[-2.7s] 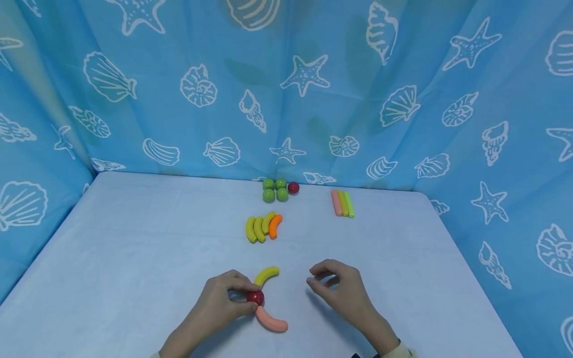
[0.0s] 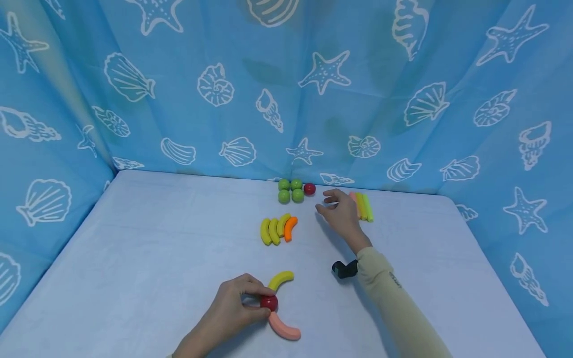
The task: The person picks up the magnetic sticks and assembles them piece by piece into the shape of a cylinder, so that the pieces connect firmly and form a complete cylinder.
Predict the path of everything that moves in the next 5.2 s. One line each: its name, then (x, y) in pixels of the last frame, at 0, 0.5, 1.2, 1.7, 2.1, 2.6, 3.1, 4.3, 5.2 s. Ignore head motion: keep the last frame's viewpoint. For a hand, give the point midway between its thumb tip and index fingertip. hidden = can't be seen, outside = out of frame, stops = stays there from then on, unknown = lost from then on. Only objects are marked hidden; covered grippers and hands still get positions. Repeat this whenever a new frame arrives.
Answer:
red magnetic ball: (310, 189) (310, 189) (309, 188) (309, 187) (311, 188) (314, 193) (317, 205) (320, 252) (315, 271)
left hand: (278, 298) (278, 299) (279, 298) (278, 299) (278, 299) (278, 299) (278, 300) (280, 300) (286, 279)
right hand: (323, 199) (320, 193) (313, 186) (309, 187) (311, 188) (314, 193) (318, 205) (319, 250) (314, 268)

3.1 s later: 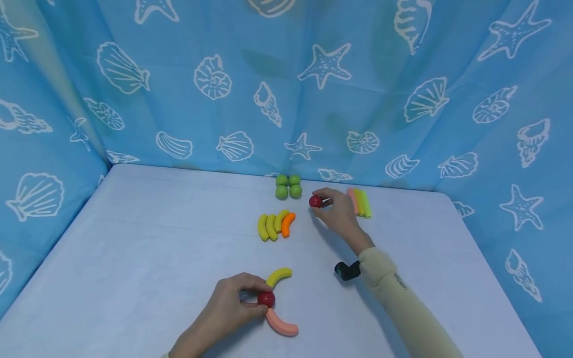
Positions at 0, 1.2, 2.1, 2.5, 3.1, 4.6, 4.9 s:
red magnetic ball: (315, 201) (318, 248) (312, 267) (310, 268) (304, 274) stops
left hand: (276, 295) (277, 295) (284, 274) (284, 275) (284, 275) (276, 288) (280, 309)
right hand: (316, 200) (317, 246) (311, 263) (309, 266) (304, 272) stops

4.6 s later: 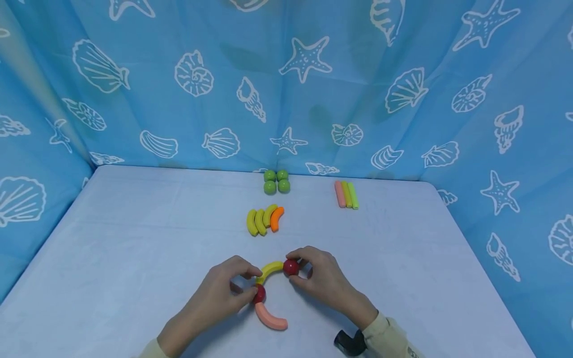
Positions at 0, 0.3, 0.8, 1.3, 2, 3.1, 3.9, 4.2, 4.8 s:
left hand: (266, 280) (270, 300) (275, 312) stops
right hand: (291, 264) (291, 264) (291, 264) (291, 263) (311, 235) (302, 192) (289, 183) stops

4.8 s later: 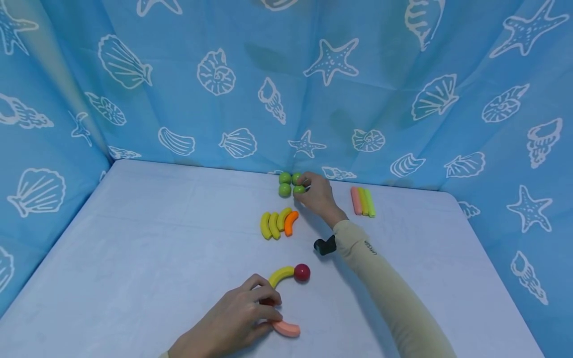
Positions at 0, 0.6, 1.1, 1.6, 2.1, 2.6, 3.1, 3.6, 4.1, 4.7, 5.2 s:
green magnetic ball: (299, 191) (307, 194) (314, 198) (325, 209) (330, 220) (336, 234) (335, 258) (335, 272) (330, 288) (324, 303) (319, 316)
right hand: (300, 189) (306, 193) (314, 197) (323, 206) (331, 217) (335, 232) (334, 255) (335, 268) (330, 283) (324, 299) (318, 310)

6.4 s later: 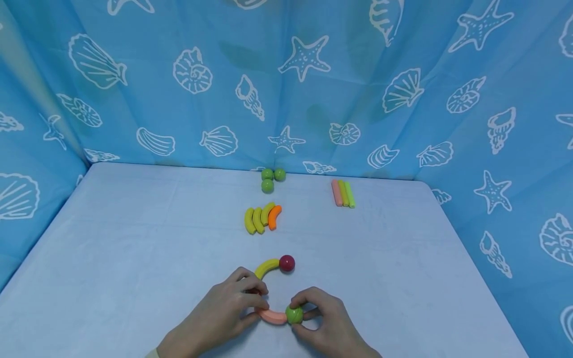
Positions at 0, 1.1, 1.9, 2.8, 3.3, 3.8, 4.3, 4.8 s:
right hand: (294, 310) (320, 272) (314, 250) (303, 236) (297, 228) (290, 221) (283, 216) (278, 217)

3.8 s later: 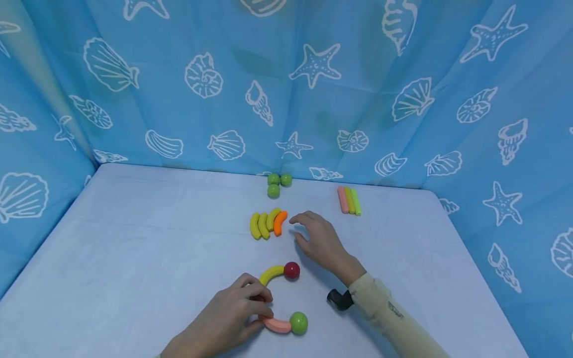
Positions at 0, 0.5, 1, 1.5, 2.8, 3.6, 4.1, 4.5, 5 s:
orange curved magnetic stick: (278, 222) (278, 222) (278, 226) (280, 228) (294, 231) (313, 244) (318, 259) (319, 269) (318, 279)
right hand: (295, 227) (289, 221) (284, 223) (285, 224) (295, 230) (310, 244) (316, 257) (317, 267) (315, 276)

